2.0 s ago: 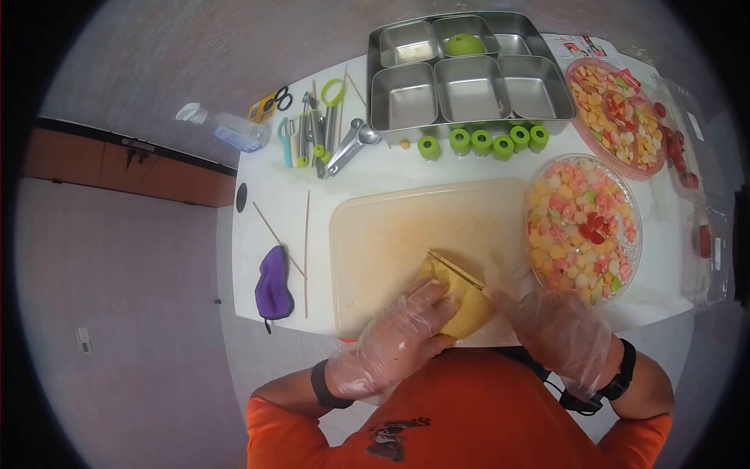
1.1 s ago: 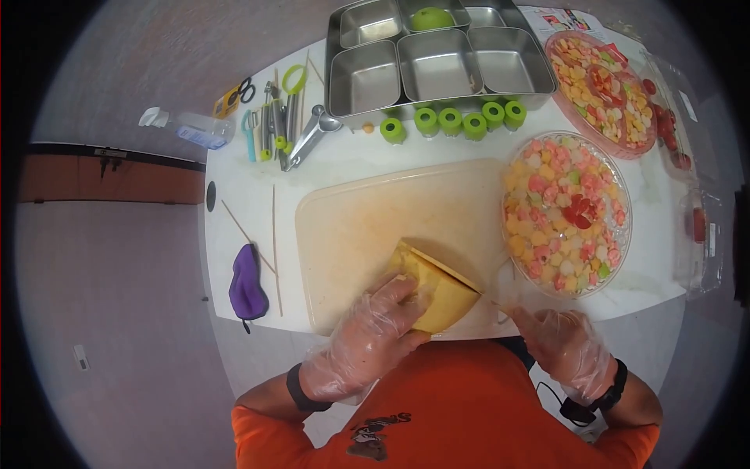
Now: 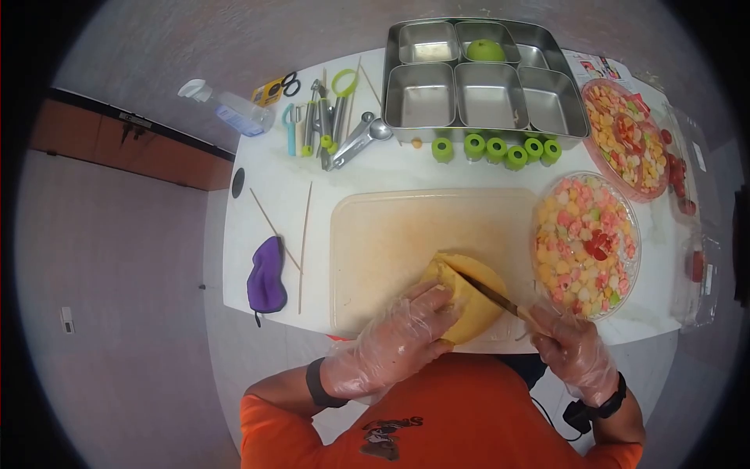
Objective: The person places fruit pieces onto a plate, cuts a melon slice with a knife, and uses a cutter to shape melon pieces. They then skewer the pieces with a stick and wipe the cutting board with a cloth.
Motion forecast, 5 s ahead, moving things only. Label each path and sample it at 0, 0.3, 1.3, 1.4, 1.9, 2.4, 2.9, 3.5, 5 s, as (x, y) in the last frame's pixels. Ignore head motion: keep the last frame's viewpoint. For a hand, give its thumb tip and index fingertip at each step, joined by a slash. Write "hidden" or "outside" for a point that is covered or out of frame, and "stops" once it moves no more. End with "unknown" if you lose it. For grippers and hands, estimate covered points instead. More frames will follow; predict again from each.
knife with pale handle: (513, 308) (509, 307) (491, 297) (496, 301) (540, 355) (524, 358) (481, 339) (394, 273) (389, 282)
large melon wedge: (462, 301) (463, 302) (461, 301) (463, 301) (467, 309) (405, 284) (333, 208) (326, 199) (282, 183)
left hand: (443, 349)/(457, 307) (444, 349)/(459, 306) (441, 348)/(456, 307) (442, 347)/(458, 306) (454, 349)/(485, 308) (387, 315)/(416, 278) (318, 224)/(330, 191) (313, 227)/(312, 188) (255, 193)/(267, 173)
right hand: (544, 338)/(535, 314) (537, 338)/(530, 311) (526, 318)/(509, 295) (528, 332)/(517, 307) (558, 380)/(556, 353) (534, 385)/(541, 358) (499, 374)/(503, 341) (414, 324)/(414, 280) (422, 358)/(418, 345)

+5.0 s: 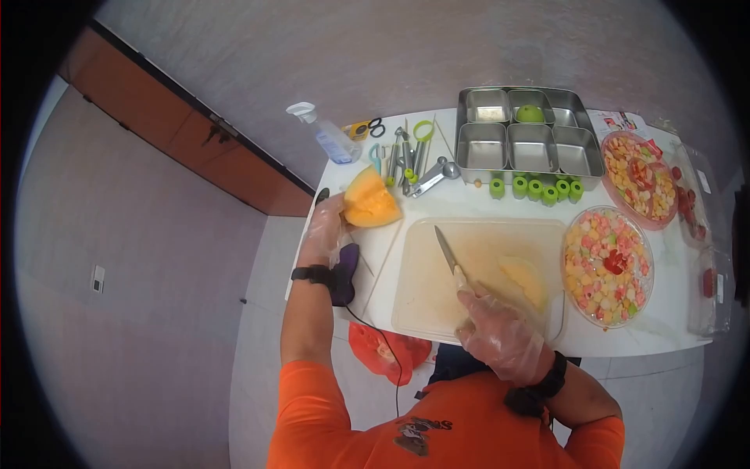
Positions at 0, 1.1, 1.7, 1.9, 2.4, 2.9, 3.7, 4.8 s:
knife with pale handle: (455, 269) (486, 286) stops
green-handled shape cutter: (497, 188) (499, 189) (491, 201) (498, 243) (506, 261) stops
left hand: (349, 201)/(358, 189) (496, 199)/(495, 183) (491, 206)/(488, 191) (495, 251)/(499, 233) (499, 268)/(509, 253) (503, 270)/(512, 255) (506, 271)/(517, 255) (506, 268)/(508, 251)
right hand: (472, 337)/(470, 325) (539, 338)/(547, 310) (549, 337)/(549, 332) stops

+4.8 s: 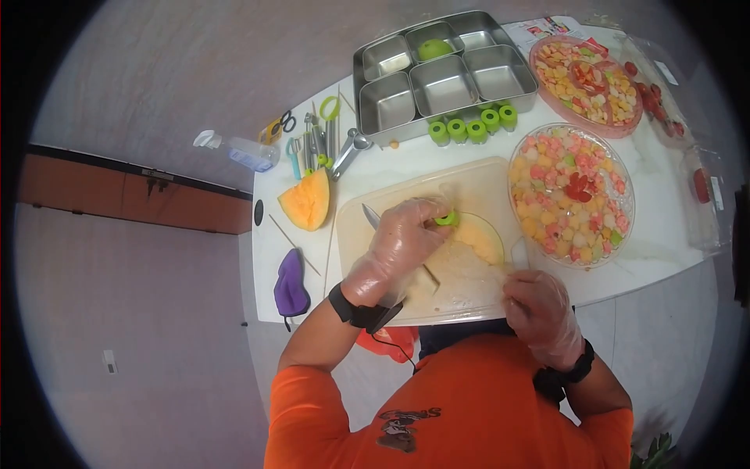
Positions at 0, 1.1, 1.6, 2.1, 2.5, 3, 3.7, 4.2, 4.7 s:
thin melon slice: (478, 237) (478, 237) (481, 236) (479, 239) (472, 245) (471, 246) (473, 251) (485, 237) (480, 241)
green-handled shape cutter: (446, 218) (452, 222) (450, 221) (450, 224) (442, 227) (436, 229) (413, 232) (367, 234) (367, 249)
left hand: (446, 229)/(443, 210) (444, 235)/(451, 208) (447, 233)/(450, 210) (445, 238)/(448, 211) (437, 237)/(440, 215) (427, 241)/(428, 218) (405, 244)/(400, 216) (368, 246)/(361, 222) (370, 261)/(359, 241)
right hand: (512, 298)/(510, 291) (511, 297)/(508, 288) (496, 295)/(502, 254) (490, 278)/(501, 241) (481, 256)/(488, 228) (486, 257)/(485, 234) (489, 260)/(487, 241) (502, 255)/(503, 230) (498, 259)/(501, 232)

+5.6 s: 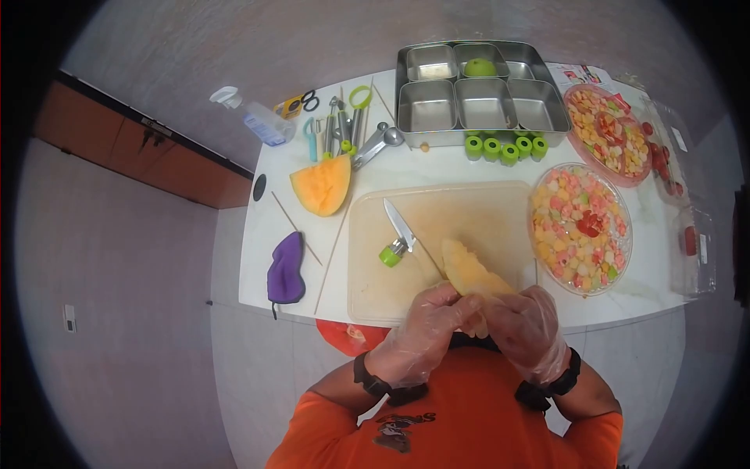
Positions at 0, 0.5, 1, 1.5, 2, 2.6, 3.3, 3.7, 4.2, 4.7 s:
thin melon slice: (471, 272) (375, 306) (301, 353) (296, 360) (454, 279) (487, 273) (480, 273) (482, 276) (480, 278) (483, 283)
long wooden skewer: (332, 254) (332, 254) (332, 254) (324, 270) (562, 260) (579, 280) (580, 281) (584, 288) (581, 289) (576, 287)
left hand: (476, 295)/(485, 296) (373, 319)/(386, 314) (301, 362)/(311, 351) (293, 373)/(309, 358) (446, 297)/(453, 302) (481, 289)/(485, 285) (473, 292)/(479, 278) (473, 293)/(480, 276) (472, 296)/(480, 281) (470, 301)/(480, 283)
right hand: (493, 317)/(488, 309) (430, 280)/(421, 263) (335, 317)/(330, 303) (332, 328)/(327, 326) (641, 284)/(641, 272) (635, 309)/(635, 293) (639, 315)/(640, 294) (640, 319)/(640, 300) (638, 319)/(639, 304) (617, 316)/(622, 296)

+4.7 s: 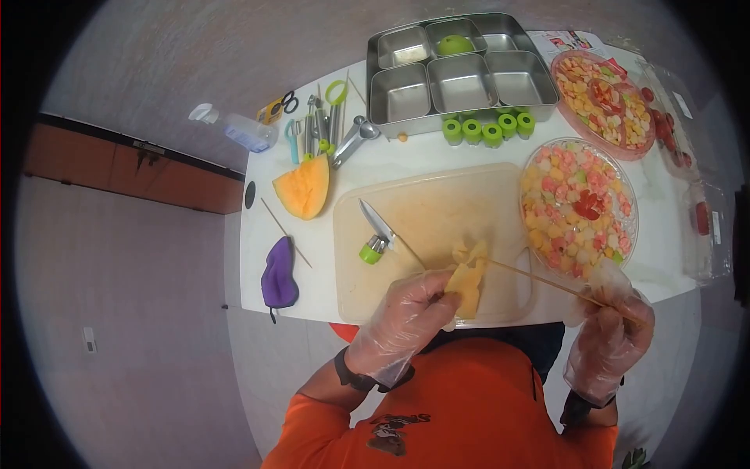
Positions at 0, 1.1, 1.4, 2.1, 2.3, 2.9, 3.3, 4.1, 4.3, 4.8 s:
thin melon slice: (468, 280) (368, 250) (380, 250) (472, 214) (472, 218) (452, 217) stops
green-handled shape cutter: (525, 124) (525, 124) (525, 124) (525, 124) (525, 124) (525, 124) (525, 124) (531, 124) (533, 130) (483, 202)
long wooden skewer: (562, 288) (526, 299) (545, 274) (599, 346) (598, 339) (347, 303) (328, 230) (368, 187) (448, 189) (452, 171)
left hand: (453, 300)/(465, 279) (363, 267)/(368, 254) (375, 269)/(378, 253) (444, 228)/(442, 220) (447, 237)/(440, 226) (339, 267)/(357, 268) (334, 252)/(334, 251) (352, 247)/(342, 221) (413, 223)/(409, 197) (394, 201)/(391, 190)
right hand: (612, 323)/(621, 296) (553, 311)/(562, 301) (585, 291)/(596, 283) (498, 434)/(487, 428) (513, 423)/(503, 413) (356, 345)/(343, 333) (465, 190)/(458, 171) (530, 131)/(535, 117) (539, 139)/(538, 114) (490, 214)/(487, 191)

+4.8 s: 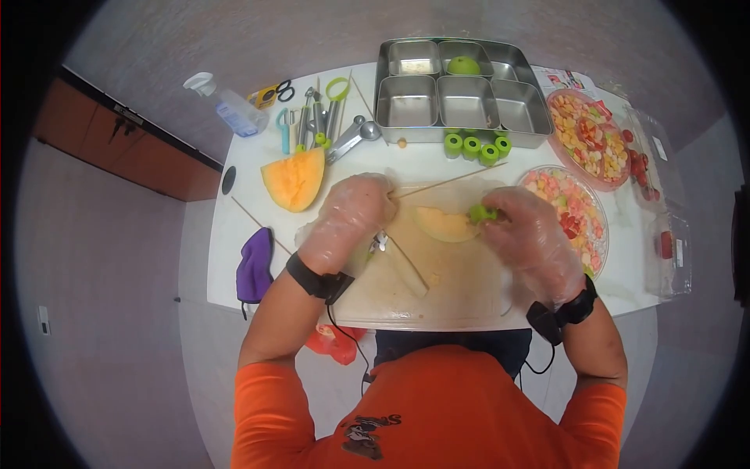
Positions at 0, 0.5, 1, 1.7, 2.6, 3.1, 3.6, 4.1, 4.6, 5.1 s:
green-handled shape cutter: (482, 213) (478, 212) (468, 220) (461, 229) (456, 226) (487, 224) (474, 280) (475, 284) (516, 302) (442, 294)
left hand: (391, 203)/(387, 192) (414, 232)/(419, 215) (416, 241)/(424, 223) (417, 240)/(424, 224) (416, 233)/(420, 228) (419, 244)/(422, 224) (420, 243)/(422, 223) (421, 243)/(422, 225) (415, 241)/(417, 217) (436, 308)/(449, 281)
right hand: (492, 223)/(491, 203) (485, 222)/(484, 200) (474, 229)/(473, 209) (465, 237)/(463, 223) (465, 236)/(467, 225) (504, 214)/(495, 214) (478, 288)/(483, 272) (476, 295)/(474, 282) (499, 309)/(510, 300) (450, 303)/(448, 292)

